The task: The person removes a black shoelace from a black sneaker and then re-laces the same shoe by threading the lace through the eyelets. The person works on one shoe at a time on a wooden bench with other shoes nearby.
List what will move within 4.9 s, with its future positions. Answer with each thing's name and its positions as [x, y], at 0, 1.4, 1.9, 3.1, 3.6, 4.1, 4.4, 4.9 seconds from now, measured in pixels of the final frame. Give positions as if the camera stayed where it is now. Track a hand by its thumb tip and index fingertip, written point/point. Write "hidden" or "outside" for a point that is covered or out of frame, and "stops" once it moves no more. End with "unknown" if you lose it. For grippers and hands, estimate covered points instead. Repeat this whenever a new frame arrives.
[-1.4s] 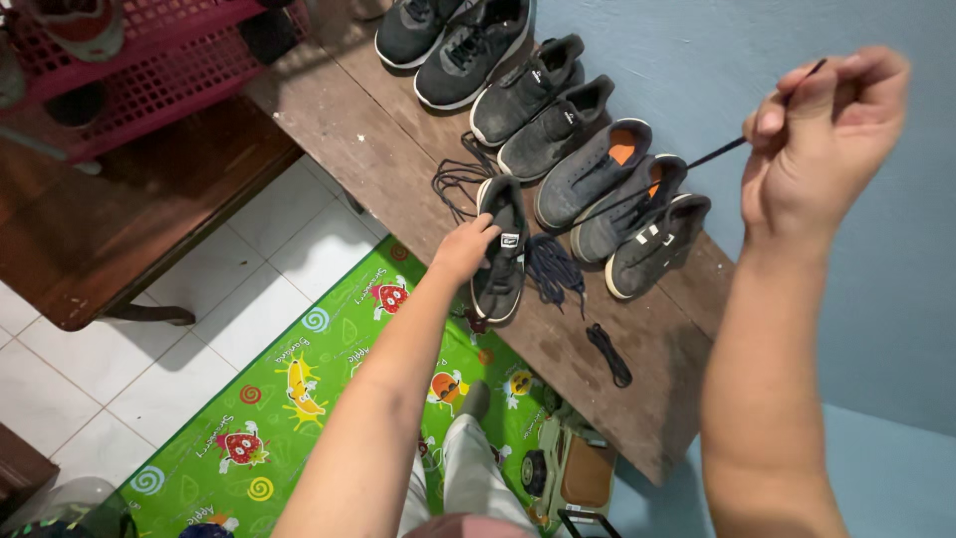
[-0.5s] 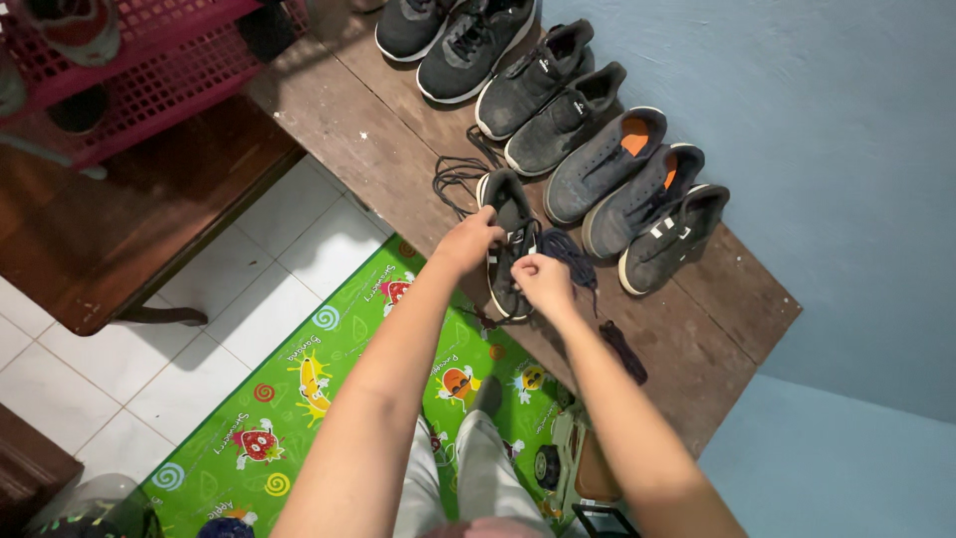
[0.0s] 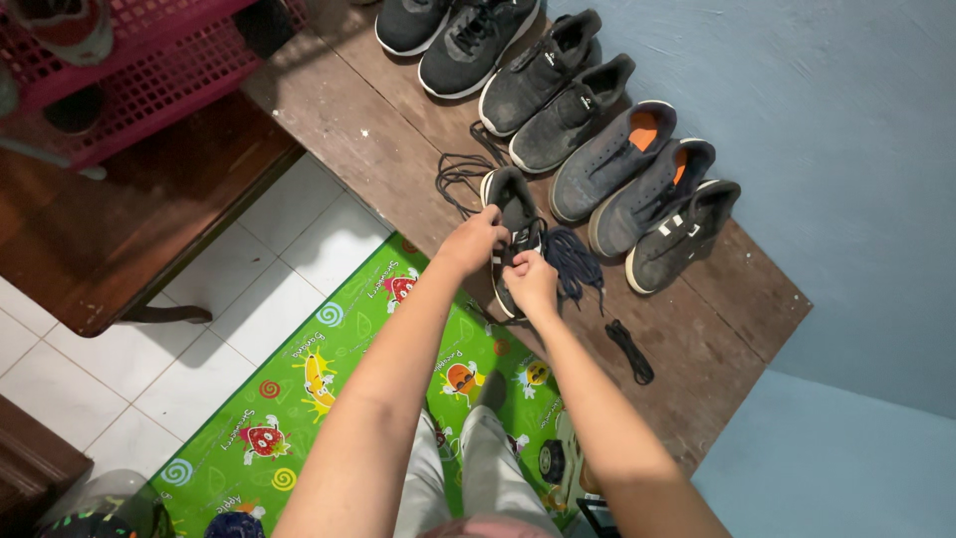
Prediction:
black sneaker with white stripes: [514, 239] [515, 239] [515, 248] [512, 255] [512, 255] [536, 297] [560, 299] [527, 279]
black shoelace: [514, 266] [514, 273] [529, 251] [573, 279] [590, 339] [605, 313] [554, 238] [560, 235]
left hand: [503, 241]/[500, 237] [507, 242]/[501, 232] [504, 247]/[498, 230] [476, 265]/[485, 231] [481, 294]/[493, 269] [569, 283]/[562, 281] [542, 241]/[546, 249] [559, 214]/[568, 220]
right hand: [508, 268]/[516, 261] [511, 257]/[510, 265] [564, 201]/[566, 200] [656, 220]/[660, 212] [640, 292]/[634, 267] [632, 256]/[617, 229] [580, 221]/[571, 200] [536, 296]/[520, 278]

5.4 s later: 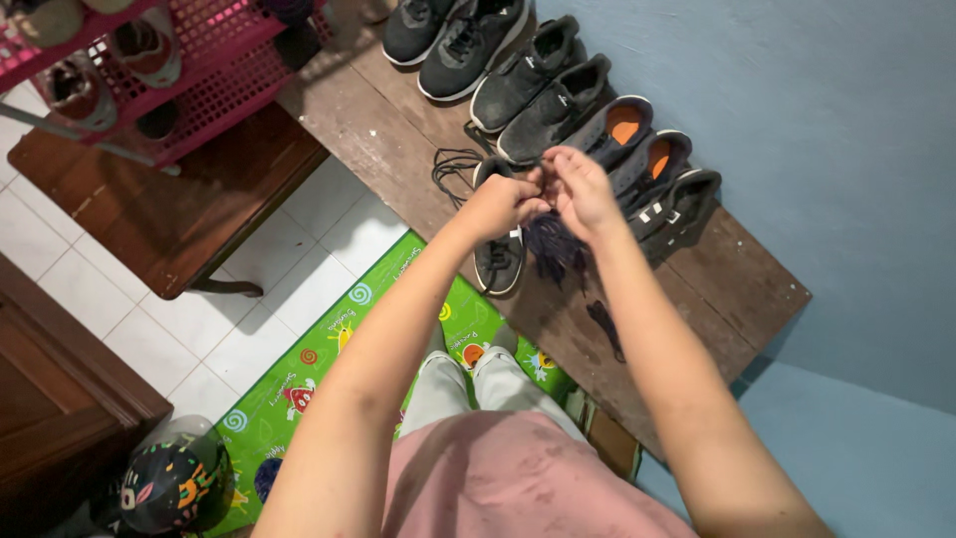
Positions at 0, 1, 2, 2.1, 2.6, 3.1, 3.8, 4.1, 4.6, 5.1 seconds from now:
black sneaker with white stripes: [499, 247] [505, 219] [502, 220] [502, 219] [502, 220] [502, 221] [505, 215] [502, 217] [500, 219] [501, 210]
black shoelace: [523, 214] [584, 225] [524, 218] [524, 217] [521, 221] [516, 222] [505, 212] [474, 179] [442, 146] [511, 162]
left hand: [547, 208]/[539, 207] [520, 208]/[510, 196] [517, 202]/[513, 198] [517, 202]/[513, 201] [517, 203]/[516, 199] [508, 213]/[518, 201] [494, 198]/[496, 185] [435, 123]/[422, 115] [378, 87]/[355, 83] [497, 110]/[475, 102]
right hand: [561, 158]/[549, 155] [631, 195]/[637, 193] [530, 215]/[532, 212] [529, 215]/[532, 213] [526, 218]/[530, 217] [520, 217]/[526, 220] [530, 201]/[518, 198] [530, 201]/[517, 200] [525, 205]/[515, 206] [516, 183]/[503, 161]

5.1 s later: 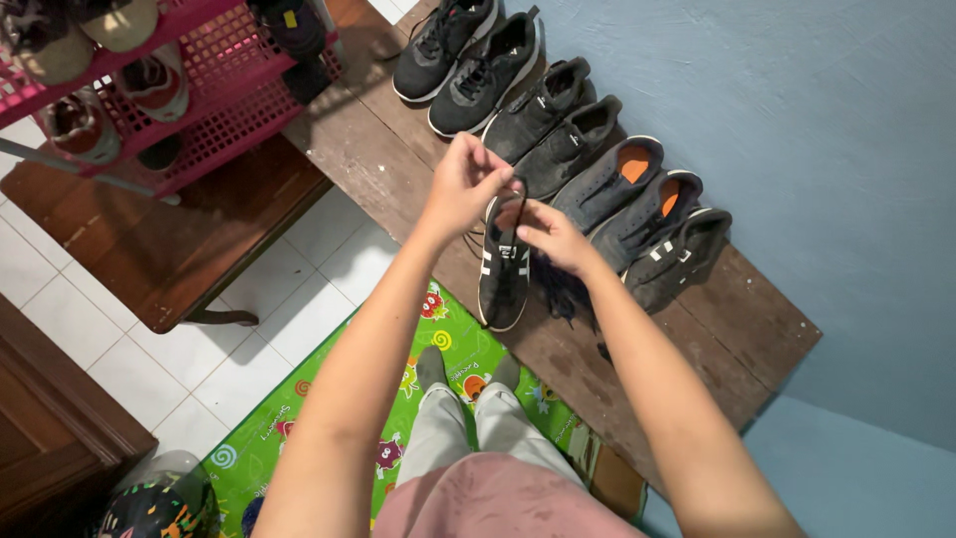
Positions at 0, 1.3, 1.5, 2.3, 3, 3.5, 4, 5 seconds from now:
black shoelace: [517, 217] [507, 279] [505, 279] [486, 278] [505, 274] [471, 273] [471, 281] [490, 279]
left hand: [503, 166]/[480, 158] [505, 270]/[509, 260] [499, 279]/[502, 274] [469, 259]/[471, 273] [506, 272]/[505, 270] [443, 273]/[444, 273] [442, 269]/[438, 252] [482, 269]/[472, 268]
right hand: [521, 233]/[508, 211] [521, 258]/[522, 245] [520, 258]/[521, 243] [515, 261]/[517, 249] [515, 261]/[515, 249] [513, 262]/[517, 249] [514, 261]/[516, 249] [511, 260]/[509, 257]

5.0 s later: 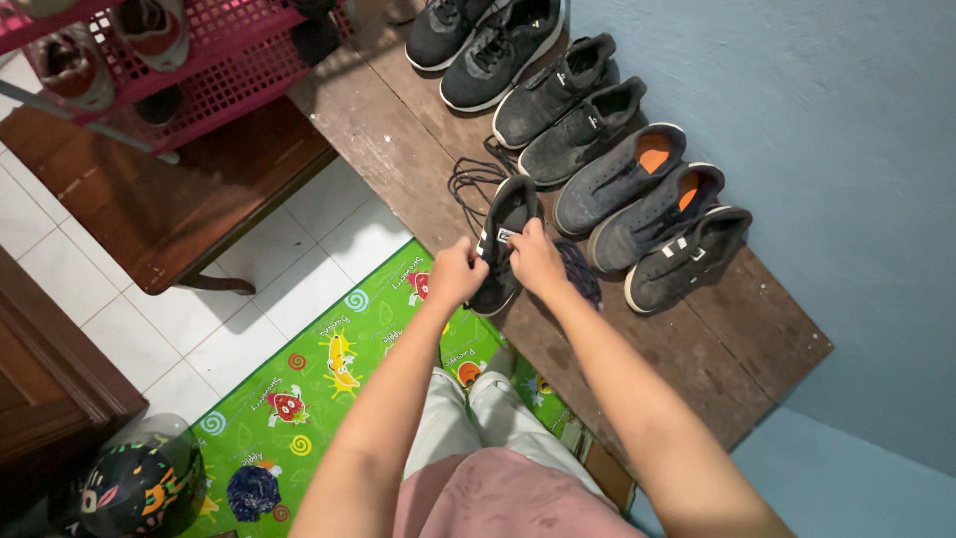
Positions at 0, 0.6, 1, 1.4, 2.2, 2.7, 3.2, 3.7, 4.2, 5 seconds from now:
black sneaker with white stripes: [502, 247] [507, 242] [506, 244] [518, 236] [528, 312] [515, 401] [486, 376] [452, 342] [462, 290] [473, 299]
black shoelace: [490, 269] [501, 260] [499, 264] [508, 261] [525, 366] [483, 422] [494, 320] [662, 246] [589, 281] [556, 310]
left hand: [482, 257]/[471, 256] [498, 255]/[497, 253] [493, 247]/[493, 244] [502, 229]/[500, 222] [528, 292]/[506, 278] [517, 365]/[437, 355] [484, 294]/[418, 302] [435, 281]/[389, 272] [445, 260]/[423, 252] [484, 299]/[476, 284]
right hand: [512, 250]/[511, 247] [505, 256]/[507, 252] [505, 255]/[509, 251] [523, 223]/[523, 219] [555, 267]/[555, 265] [546, 318]/[547, 307] [599, 231]/[585, 233] outside/[949, 195] [757, 198]/[757, 202] [624, 249]/[620, 248]

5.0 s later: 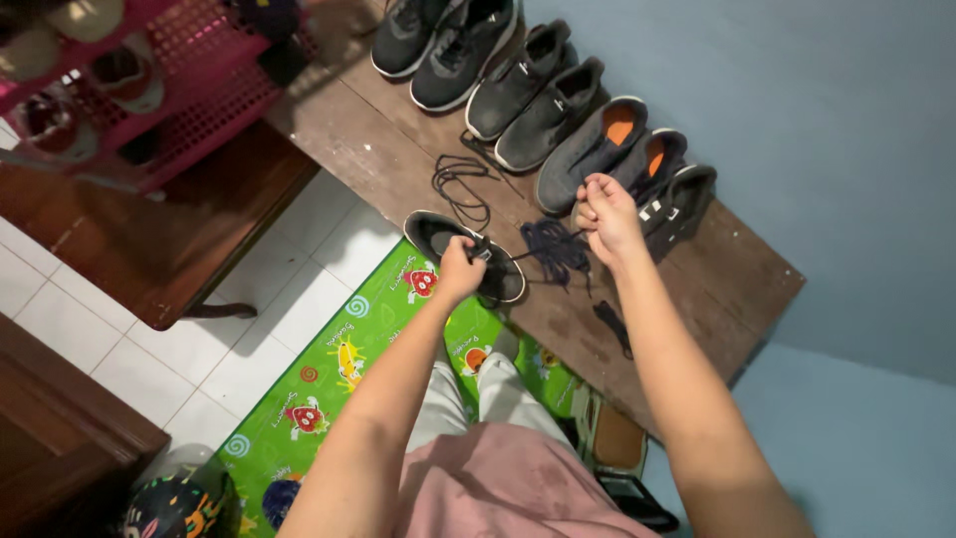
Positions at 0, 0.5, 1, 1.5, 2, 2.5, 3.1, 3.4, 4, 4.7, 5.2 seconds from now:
black shoelace: [541, 248] [520, 272] [522, 271] [548, 236] [563, 225] [565, 232] [497, 261] [488, 262] [483, 263] [482, 265] [468, 262]
left hand: [478, 256]/[468, 243] [480, 253]/[474, 245] [471, 253]/[462, 235] [468, 255]/[467, 229] [467, 253]/[465, 237] [474, 252]/[467, 234] [471, 251]/[462, 233] [470, 254]/[460, 236] [477, 258]/[473, 245] [470, 255]/[467, 251] [451, 257]/[450, 251]
right hand: [593, 182]/[589, 182] [534, 245]/[528, 245] [545, 240]/[539, 238] [605, 183]/[599, 182] [638, 166]/[633, 164] [632, 169]/[628, 166] [503, 244]/[501, 238] [492, 246]/[492, 243] [486, 252]/[487, 249] [478, 239]/[462, 234] [485, 242]/[482, 241]

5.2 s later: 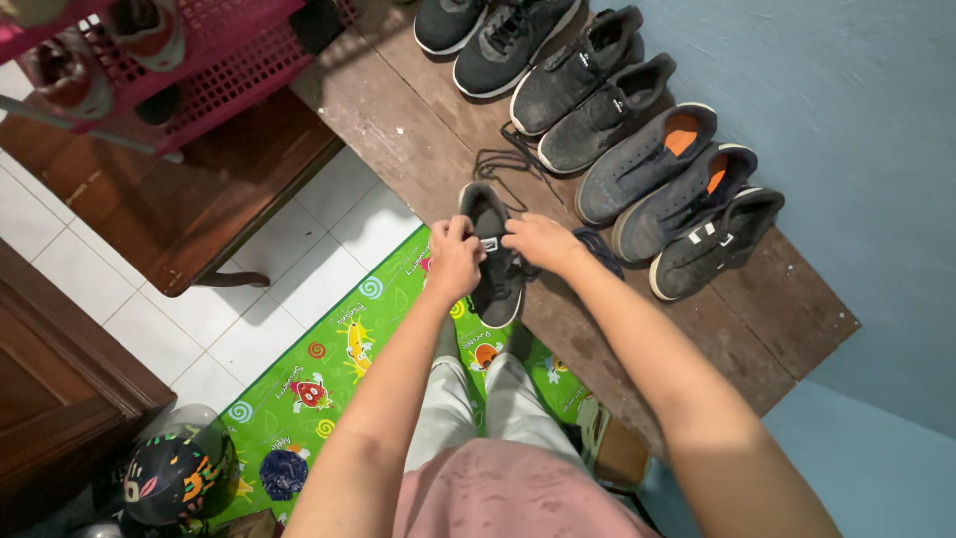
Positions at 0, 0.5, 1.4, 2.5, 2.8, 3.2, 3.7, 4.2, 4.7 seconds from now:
black shoelace: [494, 269] [435, 224] [506, 251] [537, 336] [550, 326] [542, 316] [509, 286] [487, 270] [484, 267]
left hand: [477, 260]/[476, 255] [342, 177]/[351, 178] [511, 230]/[512, 212] [417, 281]/[414, 258] [432, 304]/[430, 282] [443, 292]/[441, 276] [452, 241]/[467, 228] [477, 227]/[487, 221] [487, 223]/[489, 221]
right hand: [516, 248]/[512, 247] [521, 250]/[518, 248] [515, 254]/[506, 249] [575, 301]/[568, 296] [582, 309]/[575, 295] [575, 290]/[567, 287] [535, 274]/[534, 267] [498, 264]/[499, 264] [488, 255]/[490, 258]

